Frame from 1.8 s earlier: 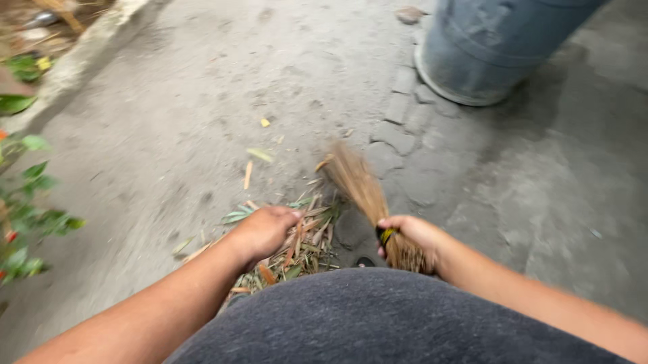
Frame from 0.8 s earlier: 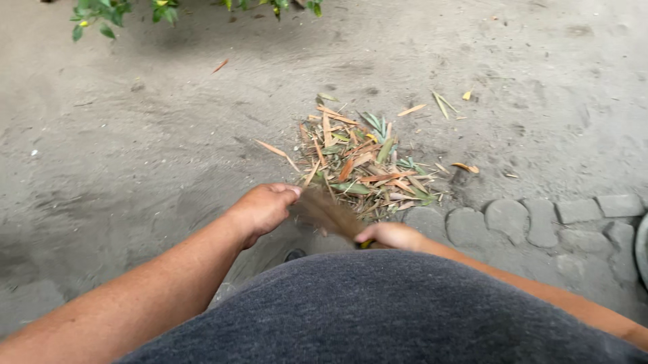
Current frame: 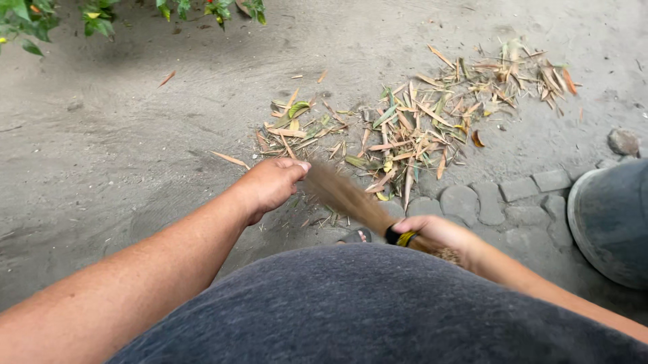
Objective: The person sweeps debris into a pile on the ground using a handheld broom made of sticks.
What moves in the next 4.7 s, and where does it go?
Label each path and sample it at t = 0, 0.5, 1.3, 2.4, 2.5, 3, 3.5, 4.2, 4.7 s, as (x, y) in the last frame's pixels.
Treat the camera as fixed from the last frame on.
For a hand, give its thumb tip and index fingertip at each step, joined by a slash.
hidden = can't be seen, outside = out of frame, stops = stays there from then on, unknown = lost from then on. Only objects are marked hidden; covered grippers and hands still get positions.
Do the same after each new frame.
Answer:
stick broom with black and yellow band: (375, 215) (426, 191) (362, 203) (287, 180) (331, 160) (300, 168) (269, 139) (287, 88) (360, 67)
pile of dry leaves and twigs: (415, 126) (426, 116) (396, 124) (374, 127) (379, 116) (390, 95) (390, 95) (383, 58) (389, 94)
left hand: (309, 167)/(313, 173) (280, 186)/(283, 189) (219, 219)/(228, 219) (189, 214)/(199, 215) (197, 208)/(206, 209) (232, 159)/(238, 161) (229, 147)/(217, 150) (222, 117)/(222, 128) (233, 120)/(229, 130)
right hand: (394, 225)/(385, 234) (424, 207)/(423, 212) (370, 216)/(368, 224) (306, 170)/(309, 172) (349, 149)/(347, 153) (312, 166)/(313, 173) (278, 141)/(278, 149) (295, 88)/(299, 96) (358, 58)/(359, 61)

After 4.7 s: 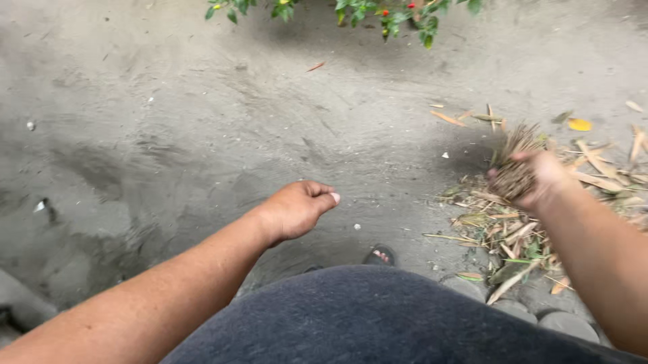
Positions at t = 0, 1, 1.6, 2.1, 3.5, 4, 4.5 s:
stick broom with black and yellow band: (513, 170) (492, 278) (502, 345) (538, 352) outside outside (582, 277)
pile of dry leaves and twigs: (537, 217) (590, 235) (598, 282) outside outside outside outside
left hand: (342, 201)/(335, 197) (347, 238)/(351, 231) (331, 282)/(307, 206) (448, 307)/(433, 286) (647, 296)/(613, 284) outside/(619, 283) (610, 259)/(586, 255)
right hand: (518, 161)/(516, 161) (513, 287)/(512, 289) (492, 358)/(484, 359) outside outside outside (603, 276)/(589, 285)

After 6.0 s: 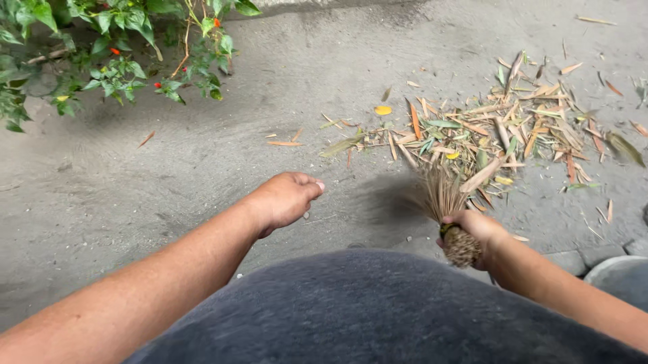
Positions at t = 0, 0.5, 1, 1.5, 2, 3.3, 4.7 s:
stick broom with black and yellow band: (449, 212) (363, 227) (379, 196) (360, 125) (326, 93) (328, 72) (388, 5)
left hand: (319, 189)/(319, 190) (327, 193)/(327, 195) (343, 173)/(341, 174) (287, 138)/(289, 143) (234, 90)/(241, 97) (291, 30)/(295, 41) outside
right hand: (439, 217)/(438, 222) (373, 226)/(375, 235) (389, 193)/(387, 203) (359, 132)/(357, 150) (343, 83)/(344, 93) (332, 70)/(333, 83) (395, 3)/(394, 13)

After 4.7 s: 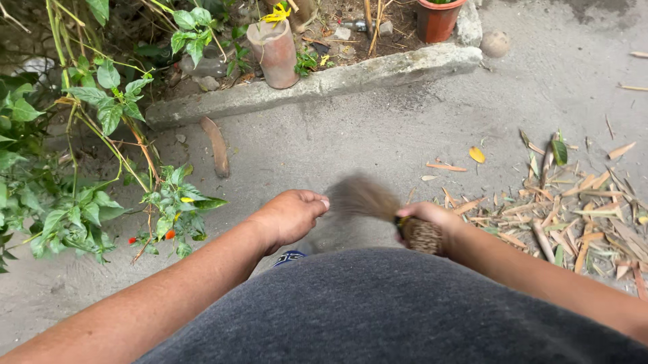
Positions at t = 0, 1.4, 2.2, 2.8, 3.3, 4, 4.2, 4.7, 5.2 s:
stick broom with black and yellow band: (390, 210) (400, 68) (486, 42) (557, 23) (436, 105) (564, 48) (496, 97) (618, 71) (513, 161)
pile of dry leaves and twigs: (567, 222) (567, 222) (567, 222) (567, 222) (567, 222) outside outside outside outside
left hand: (327, 208)/(329, 207) (321, 42)/(324, 53) outside outside outside (583, 0)/(570, 17) (592, 12)/(577, 28) (601, 41)/(584, 54) (639, 77)/(621, 94)
right hand: (399, 214)/(400, 218) (396, 74)/(397, 86) (503, 46)/(493, 57) (537, 35)/(526, 40) (430, 102)/(426, 96) (542, 45)/(536, 53) (492, 91)/(482, 93) (594, 77)/(581, 81) (512, 159)/(503, 156)

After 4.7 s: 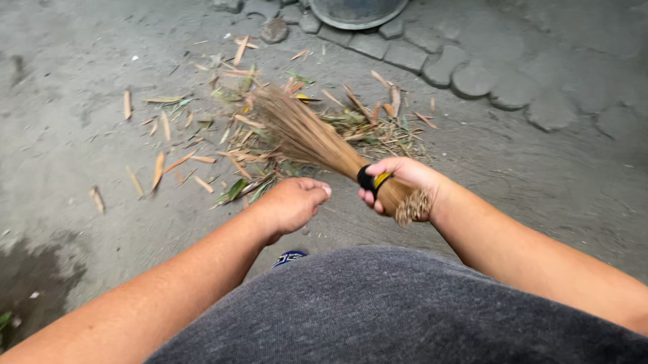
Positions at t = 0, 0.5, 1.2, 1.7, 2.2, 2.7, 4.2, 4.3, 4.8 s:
stick broom with black and yellow band: (344, 162) (454, 171) (326, 102) (284, 80) (354, 55) (423, 32) outside outside outside
pile of dry leaves and twigs: (278, 126) (268, 99) (177, 33) (160, 16) outside (234, 88) stops
left hand: (328, 194)/(329, 200) (337, 146)/(340, 151) (271, 89)/(278, 98) (271, 80)/(277, 90) (306, 47)/(312, 57) (346, 14)/(348, 25) outside outside outside
right hand: (370, 170)/(365, 180) (455, 173)/(455, 181) (327, 114)/(328, 124) (304, 90)/(299, 98) (380, 60)/(376, 72) (419, 32)/(421, 45) outside outside outside

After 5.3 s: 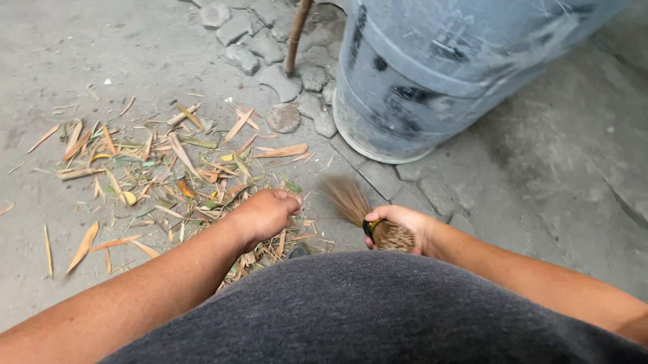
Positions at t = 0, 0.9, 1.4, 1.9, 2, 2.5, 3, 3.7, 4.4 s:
stick broom with black and yellow band: (364, 217) (308, 91) (306, 115) (407, 243) (376, 212) (305, 118) (326, 105) (301, 196) (296, 104)
pile of dry leaves and twigs: (182, 182) (182, 182) (182, 182) (182, 182) (182, 182) (283, 173) (279, 155) (248, 139) (214, 88)
left hand: (301, 202)/(304, 207) (285, 147)/(283, 151) (303, 210)/(303, 210) (430, 297)/(422, 293) (429, 298)/(418, 296) (401, 247)/(392, 247) (393, 235)/(384, 235) (433, 242)/(419, 246) (355, 190)/(349, 195)
right hand: (367, 220)/(367, 230) (312, 96)/(314, 103) (316, 124)/(323, 129) (378, 182)/(381, 183) (367, 171)/(366, 172) (318, 124)/(320, 127) (330, 103)/(335, 104) (286, 174)/(286, 173) (292, 89)/(296, 92)

